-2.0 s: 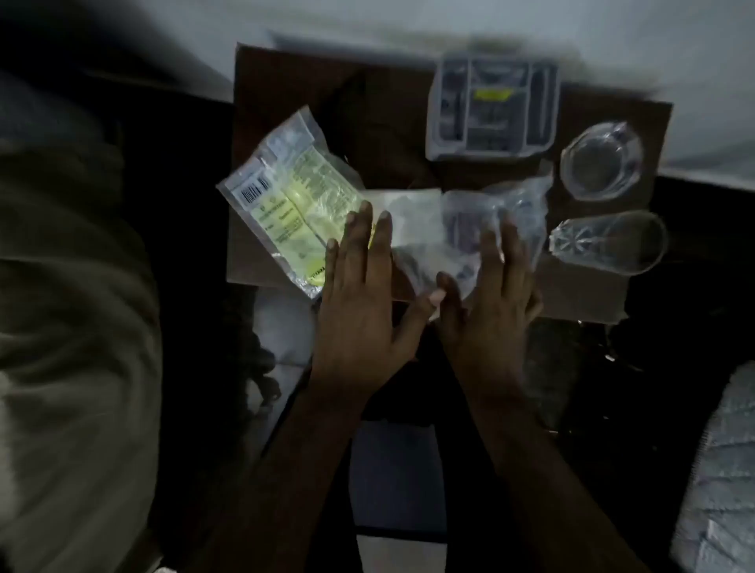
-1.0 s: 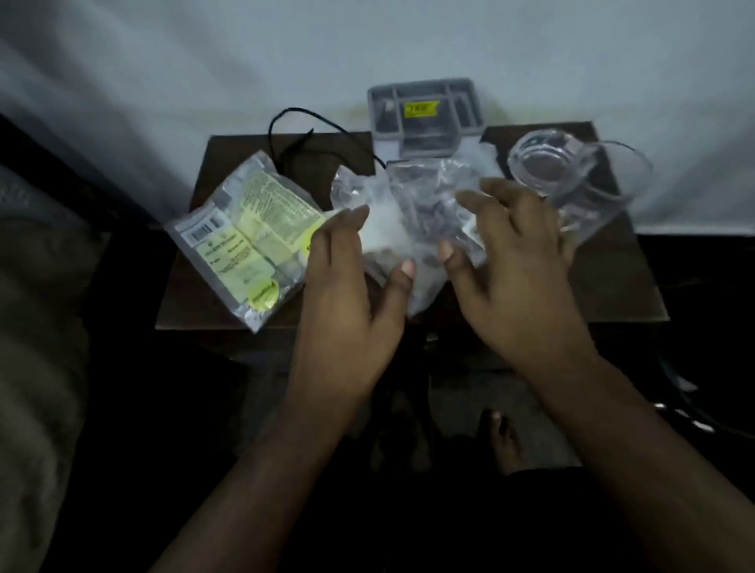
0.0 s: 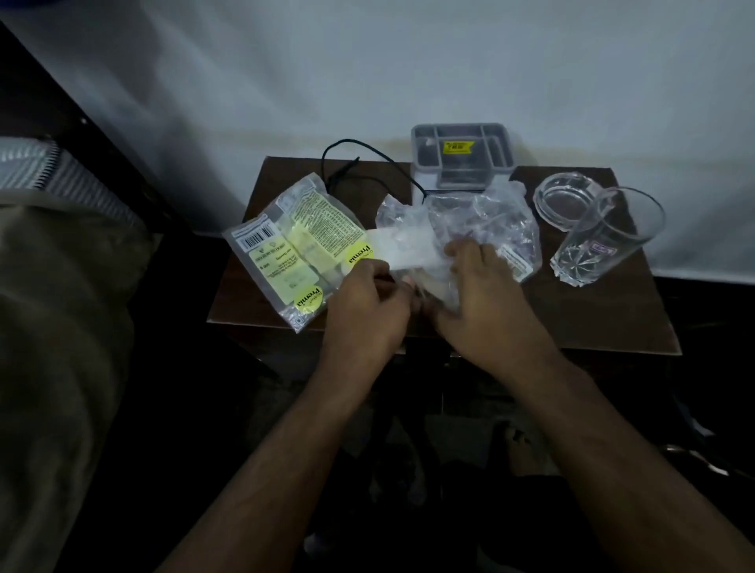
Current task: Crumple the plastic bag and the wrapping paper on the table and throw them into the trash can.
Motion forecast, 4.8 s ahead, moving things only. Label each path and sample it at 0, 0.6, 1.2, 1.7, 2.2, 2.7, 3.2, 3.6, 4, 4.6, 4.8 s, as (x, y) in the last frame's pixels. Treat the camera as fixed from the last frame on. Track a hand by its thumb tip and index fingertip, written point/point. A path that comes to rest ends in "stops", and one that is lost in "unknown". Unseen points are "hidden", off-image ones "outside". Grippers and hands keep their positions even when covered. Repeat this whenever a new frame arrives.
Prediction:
clear plastic bag: (460, 230) (432, 211) (361, 192) (241, 268) (291, 280) (297, 271) (371, 312) (408, 263) (612, 332) outside outside
yellow-labelled wrapper: (301, 246) (301, 246) (301, 246) (301, 246) (310, 221) (275, 192) (408, 263) (582, 291) (719, 279) outside outside
left hand: (406, 272)/(391, 259) (390, 239)/(385, 249) (258, 203)/(338, 201) (197, 257)/(215, 248) (261, 267)/(284, 255) (252, 251)/(274, 233) (341, 259)/(347, 281) (344, 241)/(329, 245) (679, 319)/(663, 260) outside outside
right hand: (413, 295)/(445, 251) (445, 252)/(435, 227) (369, 288)/(335, 288) (325, 267)/(327, 248) (344, 300)/(341, 266) (339, 287)/(339, 156) (395, 284)/(390, 259) (570, 272)/(596, 209) (671, 287)/(682, 249) outside outside

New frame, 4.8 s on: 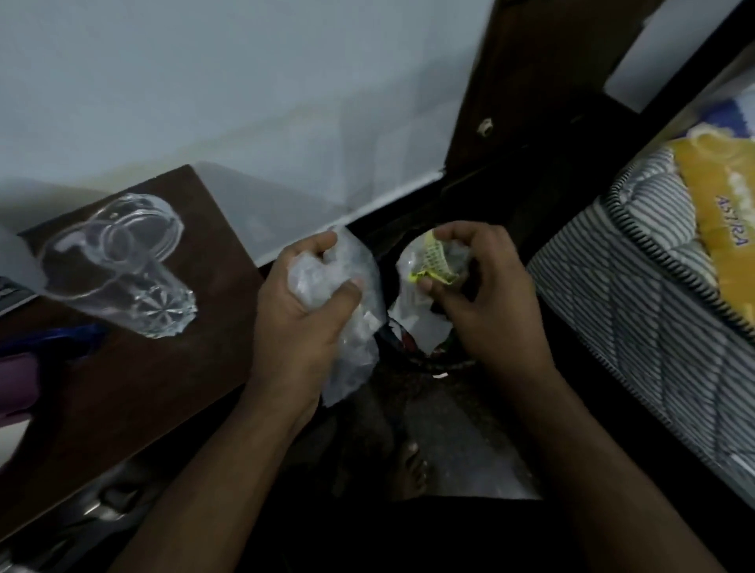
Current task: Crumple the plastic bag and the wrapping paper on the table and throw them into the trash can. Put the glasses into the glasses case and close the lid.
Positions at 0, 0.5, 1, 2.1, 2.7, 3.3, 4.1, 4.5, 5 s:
clear plastic bag: (344, 317) (375, 309) (363, 320) (425, 273) (415, 287) (443, 285) stops
yellow-labelled wrapper: (427, 278) (422, 310) (422, 344) stops
purple glasses case: (14, 402) (14, 402) (14, 402) (14, 402) (14, 402) (14, 402) (14, 402) outside outside
left hand: (352, 285)/(339, 243) (399, 275)/(372, 256) (385, 268)/(366, 259) (414, 283)/(394, 255) (398, 280)/(377, 244) (182, 405)/(157, 356) outside outside outside
right hand: (425, 279)/(439, 236) (424, 327)/(428, 277) (372, 270)/(376, 231) (447, 292)/(452, 254) (425, 270)/(424, 252) (221, 356)/(224, 318) outside outside outside

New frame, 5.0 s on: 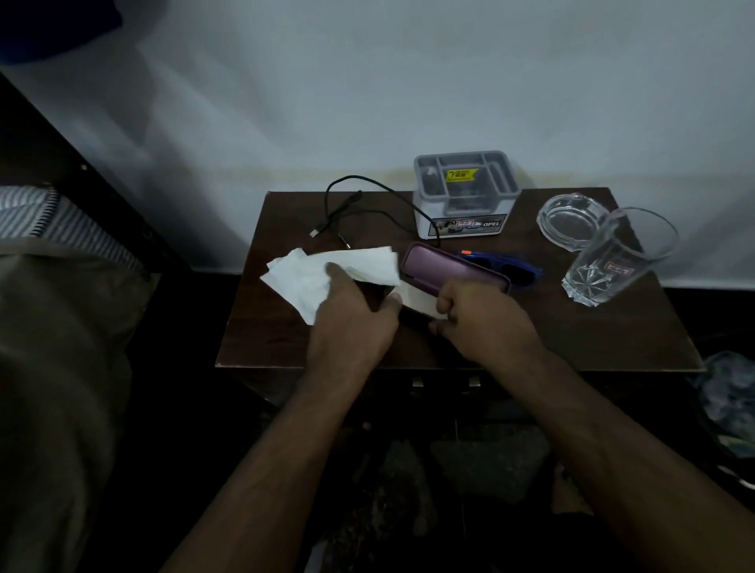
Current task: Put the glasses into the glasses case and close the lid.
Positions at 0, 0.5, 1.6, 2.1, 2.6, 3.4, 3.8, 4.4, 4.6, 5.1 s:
purple glasses case: (446, 284) (441, 302) (426, 298) (411, 274) (420, 263) (434, 255) (432, 258) (429, 292) (454, 296) (514, 303)
blue sunglasses: (501, 266) (501, 266) (492, 251) (427, 281) (425, 277) (436, 279) hidden hidden hidden hidden
left hand: (395, 292)/(333, 260) (412, 282)/(371, 272) (386, 292)/(399, 270) (365, 263)/(363, 223) (364, 262)/(381, 254) (369, 240)/(395, 235) (361, 211)/(397, 232) (417, 268)/(410, 273) (440, 284)/(428, 274) (417, 274)/(405, 260)
right hand: (431, 326)/(441, 311) (443, 348)/(447, 338) (499, 268)/(497, 268) (446, 283)/(438, 269) (445, 272)/(430, 261) (525, 207)/(477, 214) (514, 205)/(475, 234) (447, 330)/(452, 274) (475, 324)/(473, 267) (438, 289)/(441, 260)

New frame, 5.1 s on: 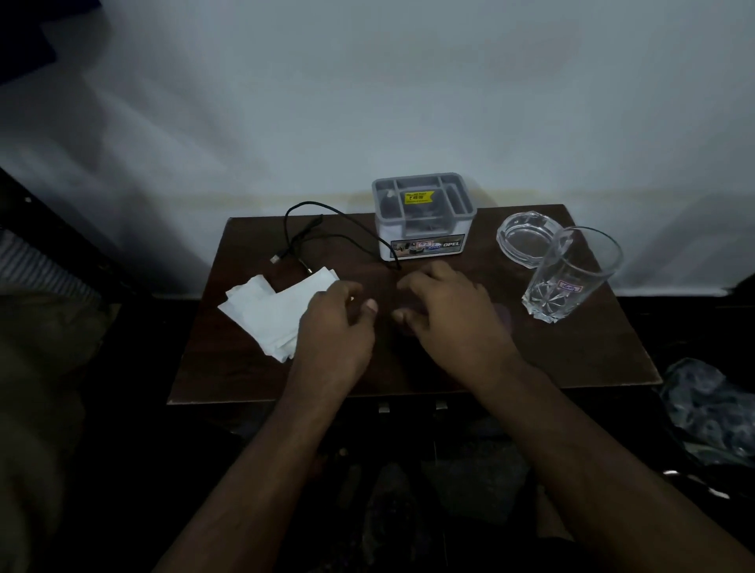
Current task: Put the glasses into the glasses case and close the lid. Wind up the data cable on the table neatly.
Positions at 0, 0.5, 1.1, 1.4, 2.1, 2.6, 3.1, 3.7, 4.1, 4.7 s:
black data cable: (321, 228) (321, 228) (321, 228) (321, 228) (289, 210) (178, 263) (308, 508) outside outside outside
left hand: (370, 299)/(360, 284) (293, 332)/(272, 313) (314, 341)/(290, 326) (321, 304)/(302, 286) (289, 267)/(246, 240) (144, 294)/(152, 281) outside/(294, 510) (247, 571)/outside outside outside
right hand: (393, 313)/(396, 283) (322, 351)/(302, 303) (357, 321)/(354, 327) (343, 277)/(338, 274) (298, 239)/(291, 217) (163, 294)/(205, 303) (370, 564)/(335, 535) outside outside outside/(372, 555)

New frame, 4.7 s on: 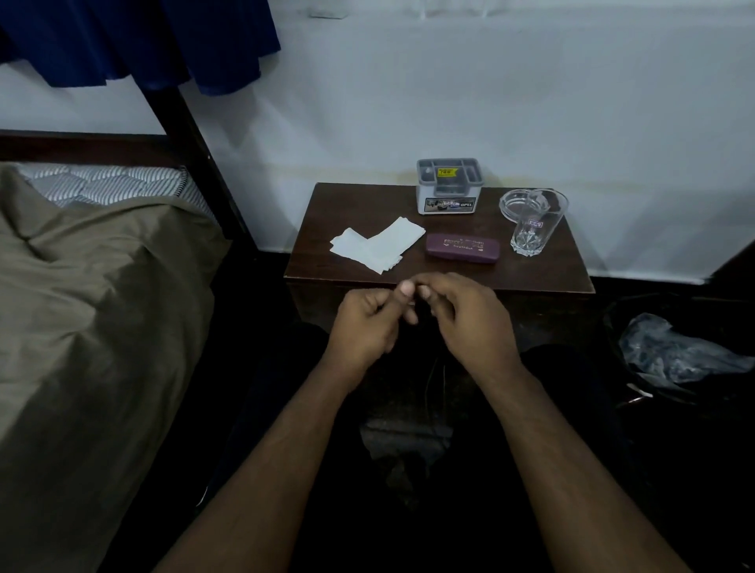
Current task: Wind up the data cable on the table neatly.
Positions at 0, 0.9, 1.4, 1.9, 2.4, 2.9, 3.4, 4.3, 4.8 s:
black data cable: (418, 301) (397, 283) (376, 270) (380, 283) (405, 269) (387, 277) (392, 269) (398, 268) (406, 262)
left hand: (404, 281)/(412, 318) (365, 259)/(377, 266) (366, 251)/(365, 250) (376, 248)/(400, 262) (415, 273)/(414, 286) (371, 287)/(379, 280) (385, 271)/(396, 275) (393, 265)/(402, 282) (392, 258)/(401, 273)
right hand: (424, 286)/(411, 275) (411, 291)/(421, 267) (396, 284)/(384, 269) (385, 287)/(391, 292) (416, 251)/(414, 274) (380, 305)/(402, 299) (401, 282)/(400, 291) (399, 277)/(405, 239) (432, 271)/(425, 274)

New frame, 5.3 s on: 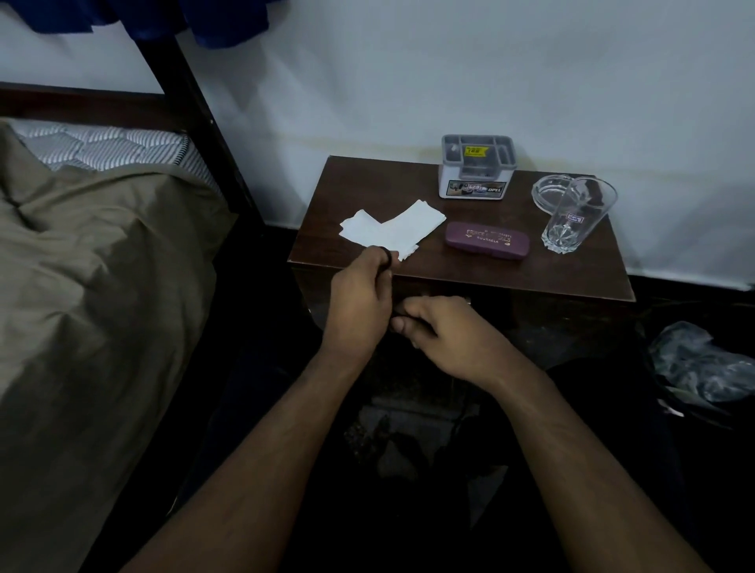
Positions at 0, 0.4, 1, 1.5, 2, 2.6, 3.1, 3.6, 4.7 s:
black data cable: (390, 284) (424, 299) (420, 270) (379, 270) (440, 284) (407, 279) (397, 268) (389, 286) (388, 283)
left hand: (379, 277)/(389, 269) (425, 287)/(433, 309) (405, 256)/(424, 282) (392, 253)/(403, 252) (433, 270)/(433, 311) (404, 284)/(412, 304) (387, 240)/(402, 262) (393, 278)/(376, 299) (391, 285)/(384, 291)
right hand: (396, 323)/(405, 333) (431, 279)/(438, 272) (444, 267)/(438, 274) (389, 335)/(402, 345) (448, 256)/(448, 266) (423, 274)/(428, 268) (415, 299)/(419, 318) (399, 316)/(397, 332) (403, 342)/(386, 344)

